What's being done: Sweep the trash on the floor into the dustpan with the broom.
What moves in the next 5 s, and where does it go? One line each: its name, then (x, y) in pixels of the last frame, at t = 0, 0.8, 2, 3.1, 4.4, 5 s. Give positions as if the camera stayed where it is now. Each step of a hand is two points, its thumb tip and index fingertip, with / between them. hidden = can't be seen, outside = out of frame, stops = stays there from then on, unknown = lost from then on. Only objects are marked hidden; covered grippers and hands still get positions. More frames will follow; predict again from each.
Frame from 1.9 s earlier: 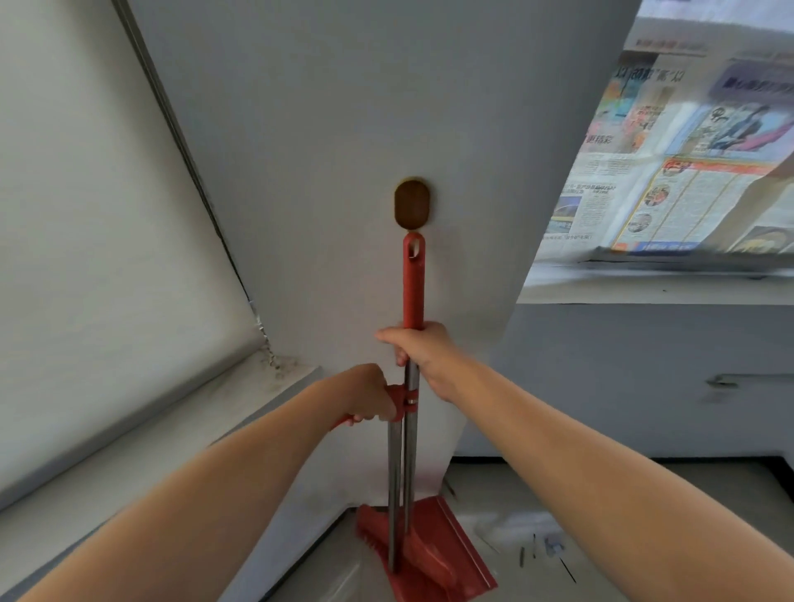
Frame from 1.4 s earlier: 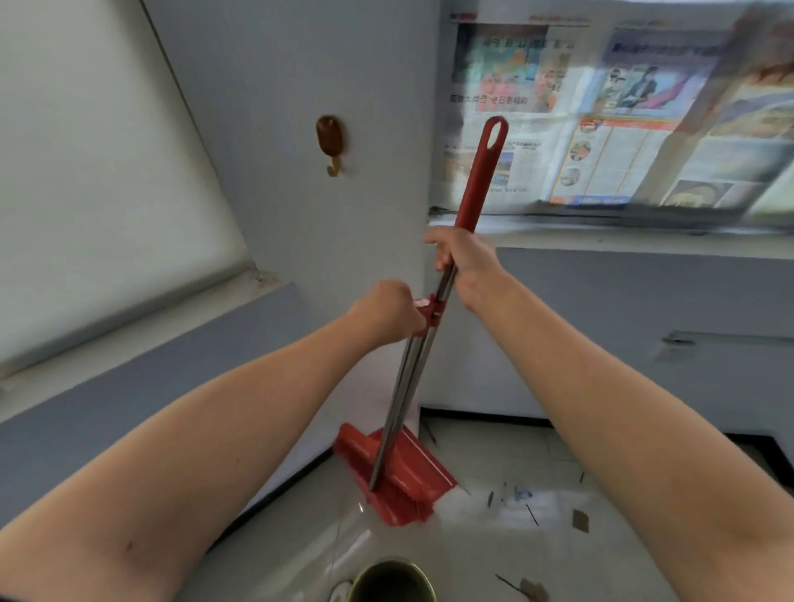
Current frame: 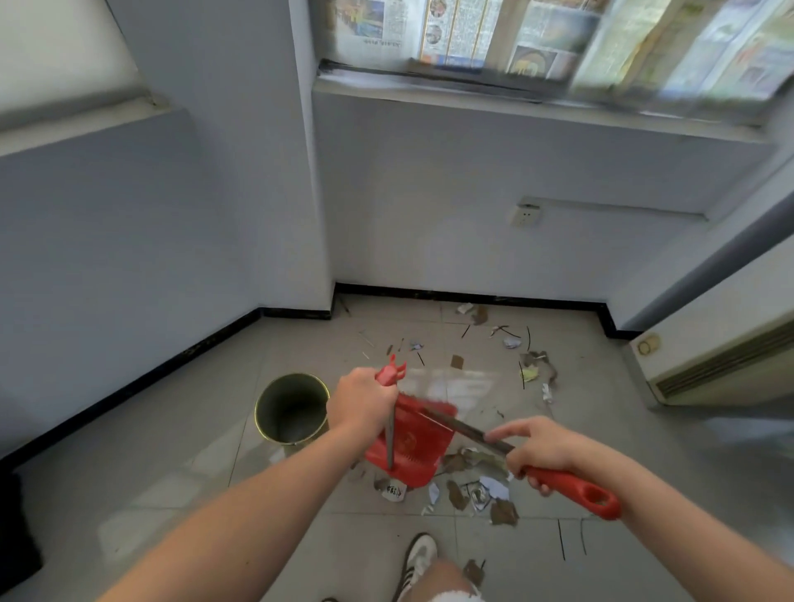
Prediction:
red broom with metal handle: (469, 432) (424, 291) (509, 361) (505, 405) hidden (515, 327)
red long-handled dustpan: (412, 441) (393, 322) (396, 350) (397, 362) (454, 291) (437, 299)
left hand: (392, 382)/(386, 398) (401, 305)/(386, 327) (396, 325)/(376, 342) (399, 321)/(379, 336) (445, 265)/(428, 277) (421, 269)/(407, 279)
right hand: (517, 470)/(489, 428) (438, 313)/(440, 308) (560, 366)/(554, 369) (568, 445)/(569, 457) unknown

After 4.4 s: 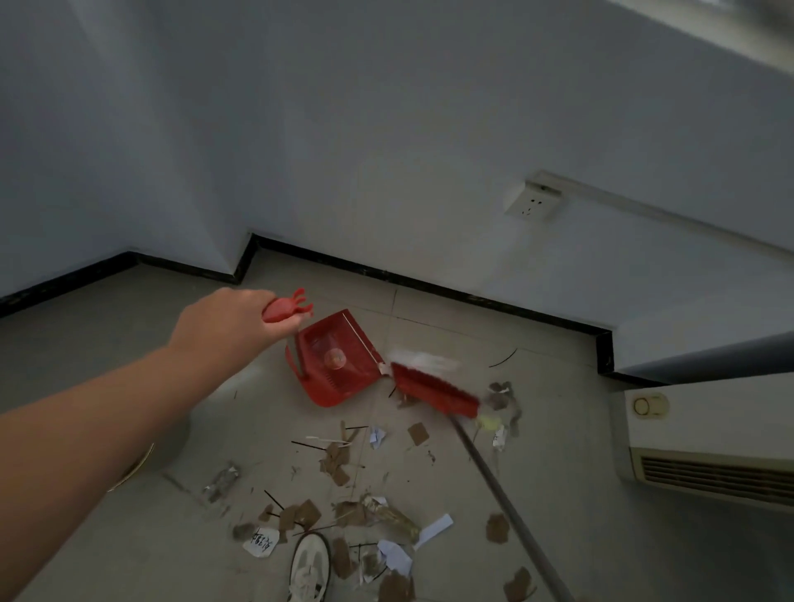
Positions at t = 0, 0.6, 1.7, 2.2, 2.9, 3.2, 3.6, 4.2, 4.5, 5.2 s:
red broom with metal handle: hidden (460, 394) hidden (523, 505) outside outside outside outside outside outside
red long-handled dustpan: (334, 359) (277, 386) hidden (419, 399) (345, 534) (324, 584) outside outside outside outside
pile of paper and cardboard scraps: (372, 511) (372, 511) (372, 511) (372, 511) (372, 511) (372, 511) (360, 594) outside outside outside
left hand: (310, 315)/(271, 332) (235, 327)/(191, 348) unknown

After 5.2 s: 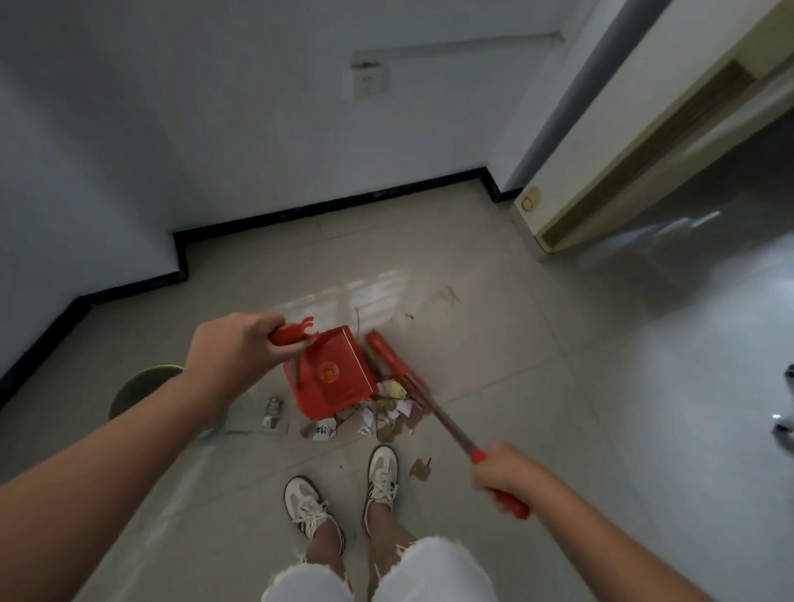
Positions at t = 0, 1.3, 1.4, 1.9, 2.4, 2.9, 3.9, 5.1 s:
red broom with metal handle: (444, 418) (425, 404) (401, 411) (261, 473) (393, 418) (276, 359) (280, 381) (495, 489)
red long-handled dustpan: (328, 372) (238, 563) (225, 579) outside outside (202, 564) (181, 594) outside
pile of paper and cardboard scraps: (387, 407) (368, 442) (368, 442) (368, 442) (369, 448) (373, 436) stops
left hand: (311, 347)/(270, 357) outside outside outside outside outside outside outside
right hand: (490, 486)/(491, 489) (526, 418)/(521, 406) (501, 423)/(490, 405) (333, 454)/(341, 468) (461, 391)/(487, 390) (331, 364)/(343, 375) (350, 384)/(374, 396) (570, 544)/(584, 579)

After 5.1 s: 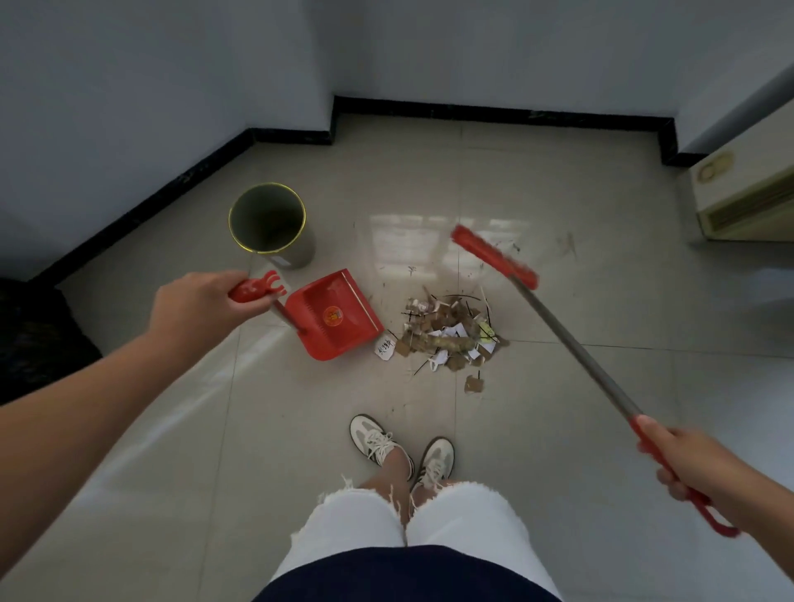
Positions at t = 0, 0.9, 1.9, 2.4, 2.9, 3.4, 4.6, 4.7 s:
red broom with metal handle: (576, 350) (422, 417) (375, 416) (373, 328) (467, 363) (464, 319) (433, 347) (438, 350)
red long-handled dustpan: (331, 315) (278, 293) (249, 292) (259, 288) (291, 293) (293, 308) (274, 335) (268, 338)
pile of paper and cardboard scraps: (444, 335) (444, 335) (444, 335) (408, 316) (381, 290) (401, 306) (323, 338) (319, 339)
left hand: (281, 297)/(236, 311) (230, 270)/(196, 266) (225, 276)/(191, 271) (242, 274)/(217, 270) (267, 290)/(236, 286) (270, 318)/(237, 316) (215, 357)/(179, 363) (215, 360)/(177, 368)
right hand: (639, 418)/(640, 454) (397, 441)/(419, 424) (377, 424)/(399, 419) (397, 320)/(401, 314) (512, 444)/(541, 466) (494, 375)/(489, 380) (472, 403)/(478, 405) (475, 407)/(477, 412)

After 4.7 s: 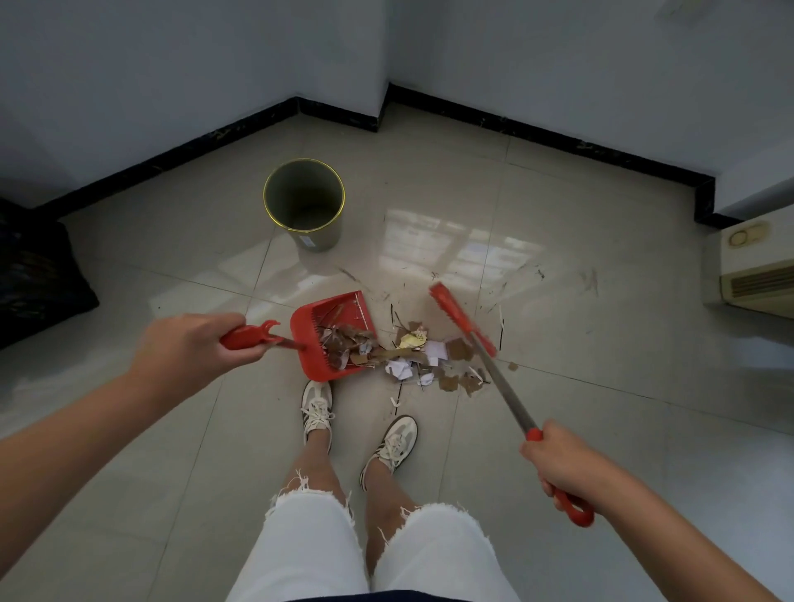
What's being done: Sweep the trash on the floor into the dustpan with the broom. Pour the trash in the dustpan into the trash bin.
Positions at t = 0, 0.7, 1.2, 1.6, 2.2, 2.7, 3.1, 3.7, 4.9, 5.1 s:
red broom with metal handle: (499, 380) (391, 377) (466, 358) (370, 359) (457, 349) (521, 377) (525, 372) (499, 356) (484, 337) (488, 328)
red long-handled dustpan: (331, 336) (320, 317) (305, 315) (297, 317) (307, 344) (323, 359) (356, 292) (270, 223) (231, 189) (232, 178)
pile of paper and cardboard scraps: (397, 353) (345, 336) (338, 328) (329, 330) (335, 338) (353, 315) (384, 236) (318, 195) (288, 206) (297, 217)
left hand: (274, 351)/(233, 353) (312, 307)/(273, 308) (235, 330)/(196, 339) (256, 330)/(216, 333) (264, 344)/(262, 324) (174, 379)/(160, 353) outside (49, 362)/(59, 383) (184, 391)/(178, 426) (201, 407)/(202, 448)
right hand: (533, 449)/(536, 456) (424, 433)/(422, 433) (495, 425)/(499, 426) (386, 420)/(387, 418) (495, 419)/(506, 421) (559, 417)/(576, 423) (561, 395)/(578, 401) (551, 390)/(566, 400) (539, 360)/(550, 372) (544, 355)/(554, 365)

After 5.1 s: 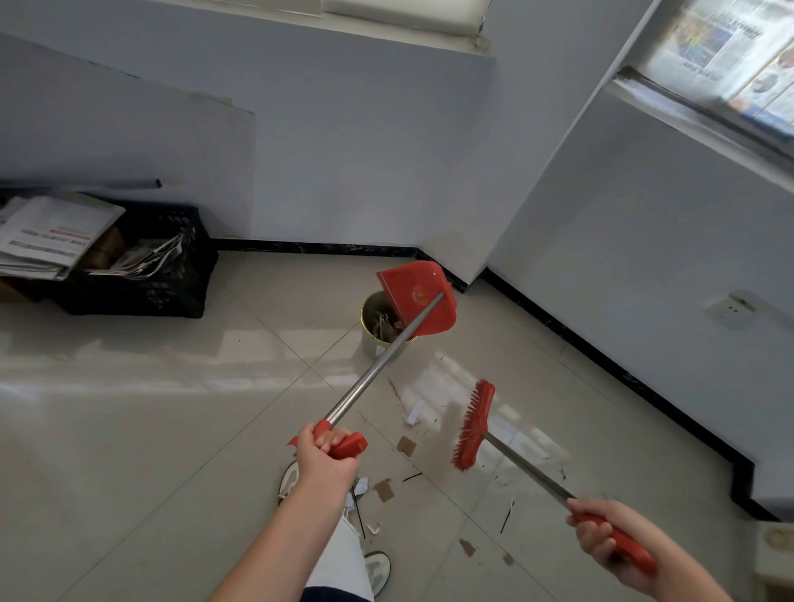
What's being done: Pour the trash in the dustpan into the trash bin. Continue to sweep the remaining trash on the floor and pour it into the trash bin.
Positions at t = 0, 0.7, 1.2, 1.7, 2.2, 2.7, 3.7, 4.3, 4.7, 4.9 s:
red broom with metal handle: (528, 468) (546, 482) (494, 425) (444, 513) (537, 528) (552, 563) outside (337, 529) (285, 488) (306, 508)
red long-handled dustpan: (418, 298) (474, 334) (392, 391) (337, 350) (396, 378) (435, 399) (342, 414) (274, 403) (268, 409) (263, 407)
left hand: (317, 420)/(314, 445) (310, 352)/(297, 364) (336, 410)/(345, 391) (287, 359)/(288, 335) (326, 384)/(333, 363) (356, 392)/(358, 370) (231, 404)/(264, 375) (220, 405)/(234, 408) (236, 406)/(246, 402) (218, 392)/(231, 392)
right hand: (567, 509)/(573, 520) (578, 530)/(581, 529) (495, 454)/(494, 462) (470, 599)/(477, 579) outside/(549, 599) outside outside (310, 593)/(309, 576) (272, 569)/(284, 546) outside/(310, 572)

